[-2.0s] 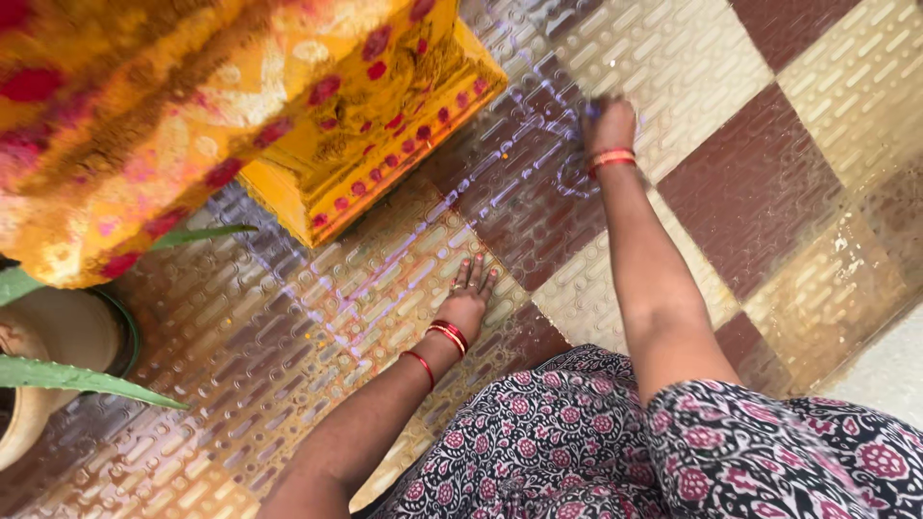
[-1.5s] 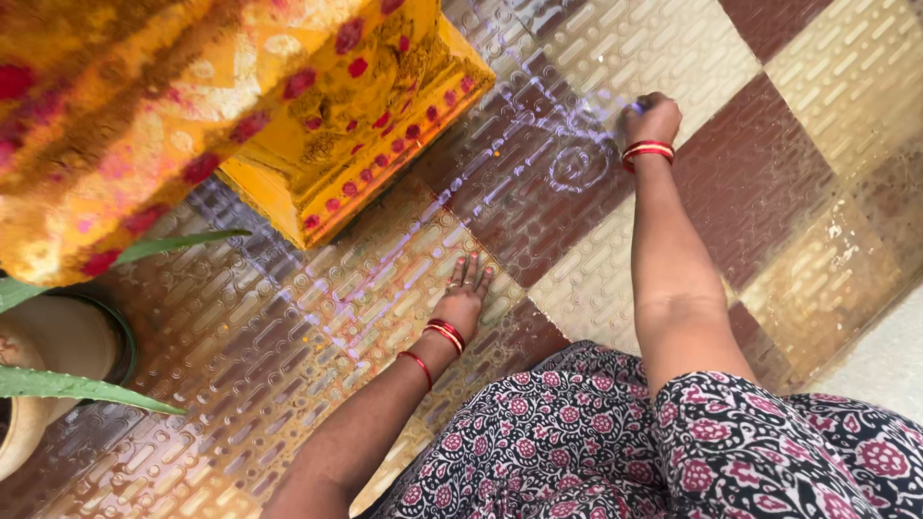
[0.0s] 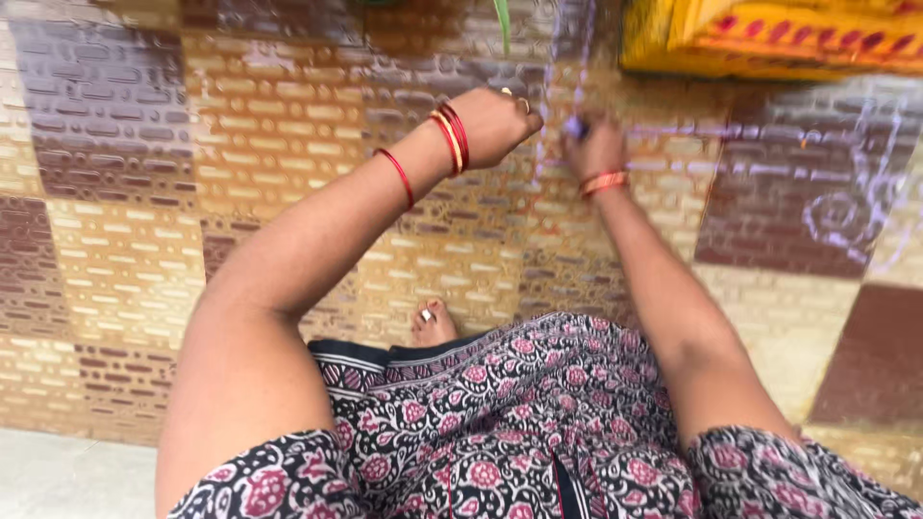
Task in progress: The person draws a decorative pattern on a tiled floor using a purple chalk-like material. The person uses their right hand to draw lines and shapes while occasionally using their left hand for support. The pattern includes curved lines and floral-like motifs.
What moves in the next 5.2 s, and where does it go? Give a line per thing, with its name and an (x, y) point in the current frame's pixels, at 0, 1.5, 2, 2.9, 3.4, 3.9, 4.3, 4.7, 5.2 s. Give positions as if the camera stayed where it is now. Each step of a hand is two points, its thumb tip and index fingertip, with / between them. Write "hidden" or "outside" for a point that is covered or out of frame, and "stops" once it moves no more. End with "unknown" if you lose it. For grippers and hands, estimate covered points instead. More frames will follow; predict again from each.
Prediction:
purple chalk stick: (575, 127) (542, 181) (543, 199) (529, 244) (770, 197) (720, 174) (744, 221) (727, 215) (704, 178)
left hand: (508, 136)/(519, 129) (512, 134)/(521, 128) (517, 131)/(528, 126) (536, 126)/(548, 122) (543, 104)/(541, 105) (566, 119)/(567, 119) (592, 131)/(597, 128) (594, 141)/(603, 139) (593, 152)/(599, 149)
right hand: (563, 139)/(573, 133) (541, 184)/(545, 174) (547, 205)/(546, 192) (525, 251)/(530, 236) (756, 193)/(772, 188) (707, 182)/(720, 179) (736, 221)/(753, 214) (713, 220)/(720, 209) (700, 187)/(717, 172)

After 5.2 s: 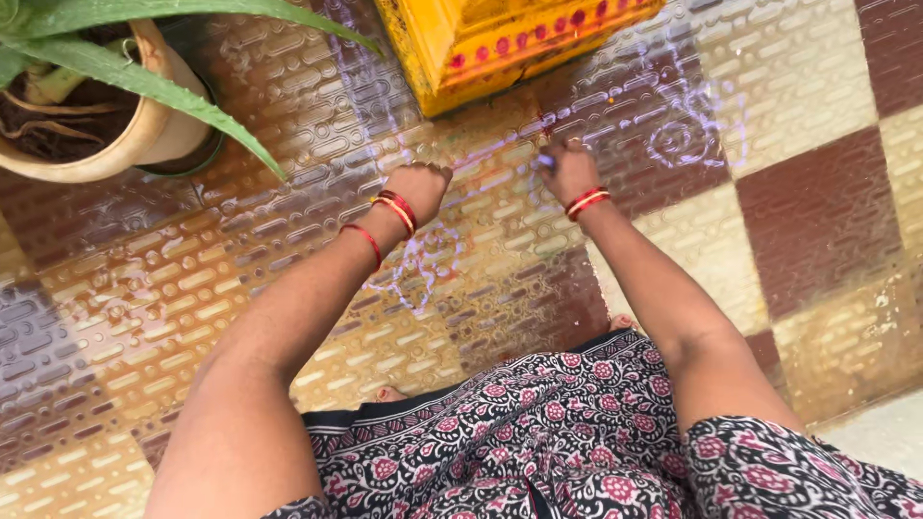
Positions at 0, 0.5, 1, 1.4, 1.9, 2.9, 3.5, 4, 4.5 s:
purple chalk stick: (544, 161) (605, 209) (582, 151) (520, 200) (619, 193) (505, 184) (613, 90) (664, 237) (565, 282)
left hand: (431, 191)/(437, 186) (431, 182)/(440, 176) (419, 194)/(427, 187) (434, 188)/(442, 181) (401, 282)/(388, 268) (229, 435)/(208, 452) (312, 313)/(294, 297) (330, 199)/(324, 167) (321, 232)/(316, 157)
right hand: (545, 170)/(550, 151) (597, 217)/(609, 204) (573, 162)/(591, 149) (517, 207)/(527, 195) (610, 207)/(621, 193) (508, 194)/(501, 180) (604, 106)/(615, 82) (655, 247)/(662, 232) (562, 288)/(577, 279)

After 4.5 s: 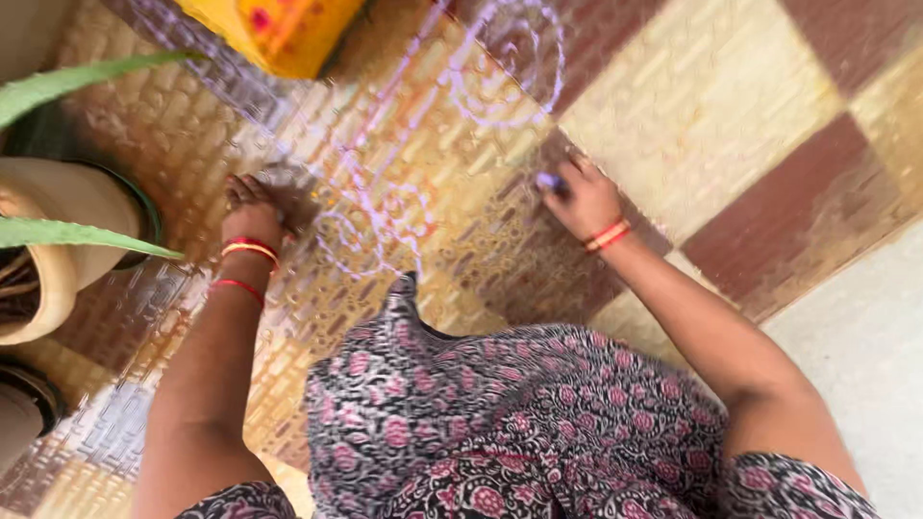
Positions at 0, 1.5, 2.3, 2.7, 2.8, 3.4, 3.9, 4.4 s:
purple chalk stick: (548, 182) (669, 130) (720, 64) (593, 182) (552, 235) (760, 137) (683, 210) (600, 285)
left hand: (293, 241)/(241, 174) (501, 197)/(494, 165) stops
right hand: (547, 191)/(560, 172) (664, 139)/(672, 126) (711, 74)/(726, 61) (591, 192)/(599, 189) (550, 240)/(560, 232) (740, 144)/(763, 131) (676, 221)/(685, 210) (607, 289)/(608, 279)

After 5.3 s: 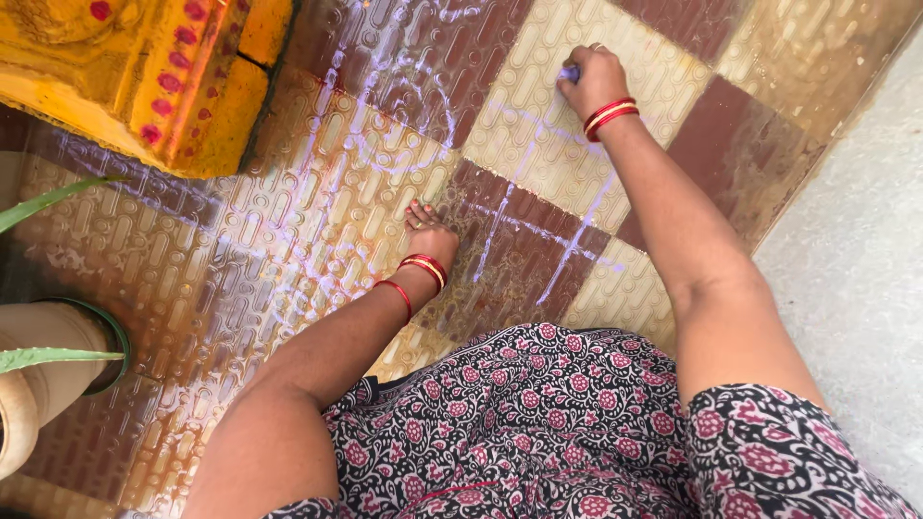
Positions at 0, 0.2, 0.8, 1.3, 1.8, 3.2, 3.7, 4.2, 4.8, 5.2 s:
purple chalk stick: (568, 72) (587, 128) (575, 188) (507, 130) (549, 304) (516, 185) (590, 148) (500, 186) (585, 202) (565, 206)
right hand: (564, 82)/(573, 68) (582, 137)/(590, 129) (570, 194)/(578, 187) (508, 142)/(504, 125) (547, 303)/(548, 292) (520, 194)/(517, 174) (588, 160)/(589, 142) (509, 193)/(509, 178) (578, 211)/(582, 201) (561, 205)/(561, 196)

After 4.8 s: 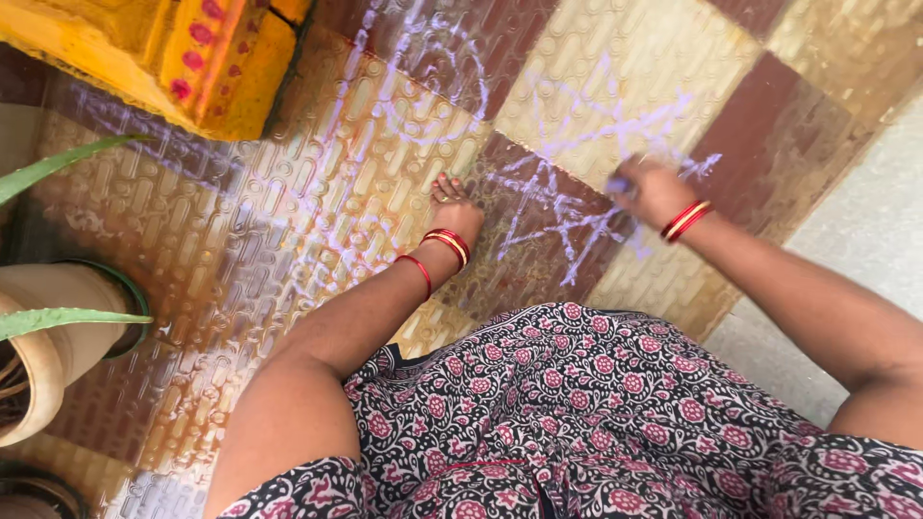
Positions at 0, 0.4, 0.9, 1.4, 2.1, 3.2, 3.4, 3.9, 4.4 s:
purple chalk stick: (617, 185) (595, 188) (677, 52) outside (761, 102) (784, 76) (782, 41) (693, 35) outside
right hand: (609, 194)/(614, 183) (592, 187)/(592, 178) (665, 68)/(672, 55) outside (748, 92)/(757, 76) (775, 82)/(789, 71) (763, 46)/(783, 38) (689, 45)/(698, 35) outside

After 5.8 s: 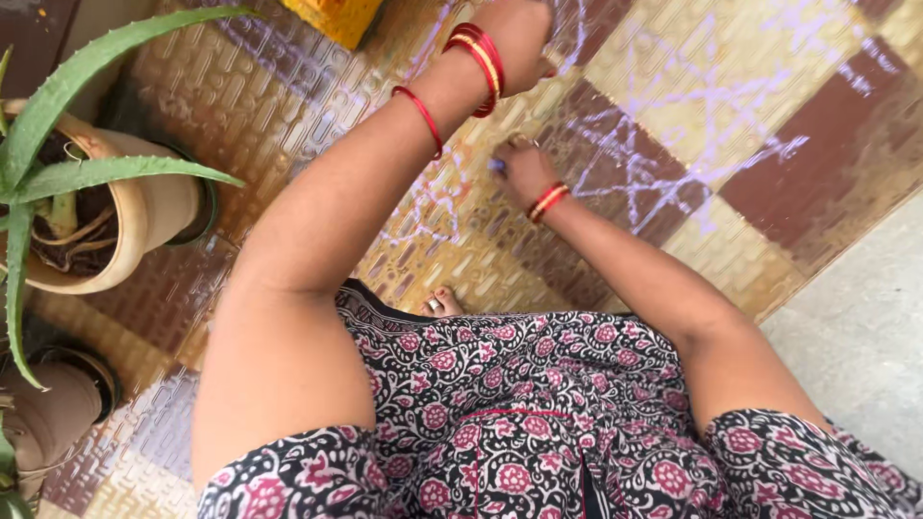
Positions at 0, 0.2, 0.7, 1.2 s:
purple chalk stick: (498, 166) (508, 173) (662, 287) (500, 182)
left hand: (548, 77)/(531, 52) (565, 78)/(554, 52) (587, 81)/(583, 55) (578, 45)/(566, 25)
right hand: (497, 173)/(500, 161) (509, 182)/(512, 171) (657, 293)/(660, 281) (501, 191)/(506, 179)

